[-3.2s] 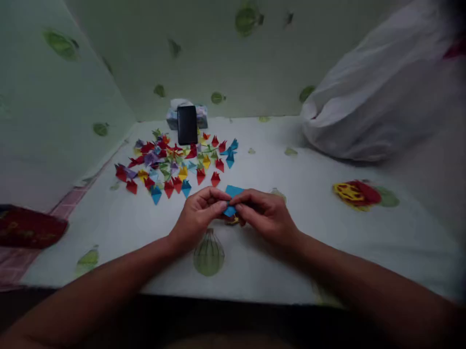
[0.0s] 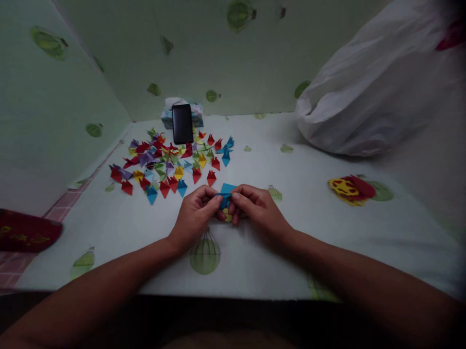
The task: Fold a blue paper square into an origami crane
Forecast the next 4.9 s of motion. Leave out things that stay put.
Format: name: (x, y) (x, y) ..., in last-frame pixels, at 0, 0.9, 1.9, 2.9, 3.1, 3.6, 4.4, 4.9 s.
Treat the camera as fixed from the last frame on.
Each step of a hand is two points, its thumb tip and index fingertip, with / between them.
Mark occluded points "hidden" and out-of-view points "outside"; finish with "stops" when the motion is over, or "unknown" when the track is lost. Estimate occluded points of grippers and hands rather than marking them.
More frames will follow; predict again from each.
folded blue origami paper: (226, 201) (227, 204) (232, 208) (226, 198) stops
left hand: (226, 196)/(220, 202) (225, 198)/(223, 207) (234, 208)/(227, 214) (227, 197)/(222, 206) (227, 198)/(221, 205) (227, 199)/(221, 206) (229, 201)/(221, 206) (226, 195)/(222, 203)
right hand: (228, 195)/(230, 204) (227, 197)/(236, 207) (229, 197)/(235, 206) (224, 195)/(236, 208) (225, 195)/(236, 208) (225, 195)/(236, 208) (226, 197)/(234, 206) (223, 206)/(232, 209)

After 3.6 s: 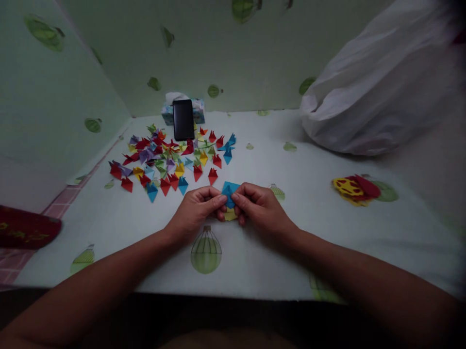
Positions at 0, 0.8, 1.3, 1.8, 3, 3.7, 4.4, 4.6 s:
folded blue origami paper: (229, 197) (229, 198) (227, 199) (227, 203) (226, 205) (226, 207) (229, 192) (229, 191)
right hand: (227, 194)/(238, 207) (228, 196)/(236, 205) (225, 205)/(234, 208) (225, 208)/(233, 212) (224, 206)/(233, 212) (224, 211)/(232, 216) (228, 194)/(236, 206) (228, 196)/(238, 207)

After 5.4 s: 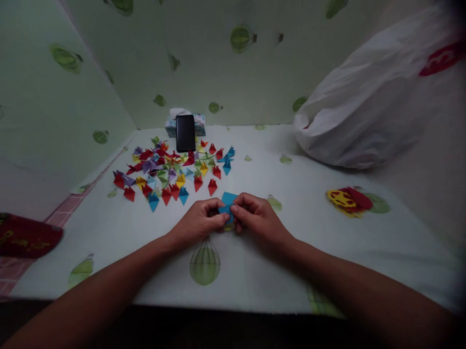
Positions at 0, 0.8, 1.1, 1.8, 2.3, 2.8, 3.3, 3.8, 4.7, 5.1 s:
left hand: (233, 218)/(228, 219) (231, 208)/(223, 212) (228, 206)/(223, 212) (225, 202)/(220, 216) (231, 209)/(223, 214) (232, 214)/(224, 200) (229, 214)/(225, 209) (231, 213)/(224, 213) (229, 213)/(222, 215) (231, 214)/(227, 206)

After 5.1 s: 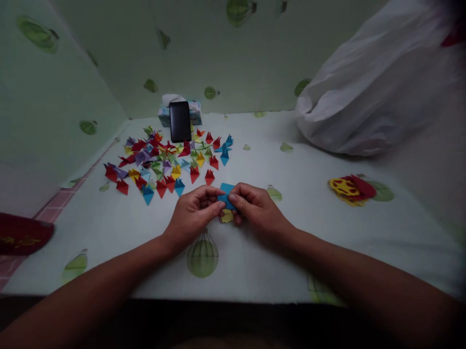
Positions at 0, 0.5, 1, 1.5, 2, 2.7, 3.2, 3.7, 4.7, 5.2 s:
folded blue origami paper: (226, 200) (224, 200) (224, 205) (223, 207) (224, 210) (229, 198) (227, 199) (226, 199) (225, 198) (226, 204)
left hand: (228, 205)/(224, 197) (226, 203)/(223, 196) (226, 201)/(224, 202) (225, 198)/(223, 209) (226, 203)/(225, 210) (229, 206)/(220, 194) (228, 203)/(221, 203) (227, 205)/(219, 206) (227, 203)/(217, 205) (231, 203)/(222, 208)
right hand: (225, 195)/(233, 206) (223, 198)/(233, 208) (222, 200)/(233, 213) (223, 202)/(237, 214) (224, 202)/(238, 217) (229, 194)/(239, 205) (226, 197)/(237, 209) (226, 199)/(239, 210) (223, 203)/(234, 212) (219, 204)/(237, 215)

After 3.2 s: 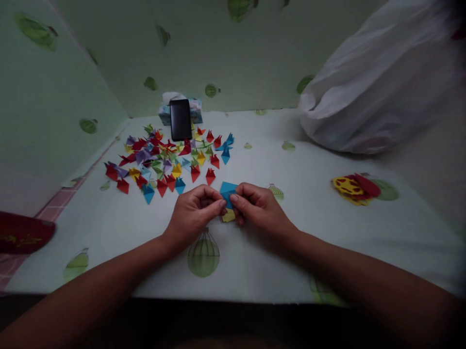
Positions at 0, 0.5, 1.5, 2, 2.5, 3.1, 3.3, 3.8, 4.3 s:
left hand: (228, 203)/(221, 202) (228, 204)/(220, 205) (228, 202)/(218, 204) (232, 202)/(222, 208) (223, 191)/(214, 204) (229, 201)/(220, 210) (229, 198)/(222, 212) (226, 196)/(221, 203) (227, 196)/(222, 199)
right hand: (227, 196)/(238, 208) (227, 198)/(240, 210) (224, 202)/(235, 211) (220, 204)/(238, 214) (225, 197)/(237, 212) (226, 203)/(222, 203) (227, 202)/(230, 209) (227, 194)/(232, 202) (230, 193)/(232, 196)

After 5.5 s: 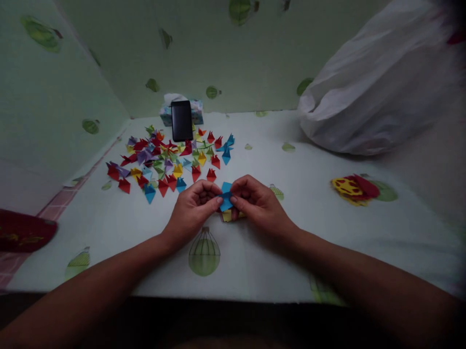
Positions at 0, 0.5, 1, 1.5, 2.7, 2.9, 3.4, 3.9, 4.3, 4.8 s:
left hand: (228, 200)/(220, 194) (224, 200)/(220, 199) (223, 200)/(221, 199) (229, 199)/(222, 194) (227, 202)/(225, 201) (227, 199)/(223, 198) (218, 188)/(221, 195) (223, 198)/(221, 196) (224, 198)/(221, 197) (229, 199)/(222, 199)
right hand: (227, 199)/(232, 195) (229, 202)/(234, 198) (230, 202)/(232, 200) (231, 201)/(233, 202) (226, 201)/(230, 207) (229, 199)/(231, 205) (230, 197)/(234, 202) (229, 198)/(232, 203) (228, 202)/(233, 206) (228, 203)/(233, 210)

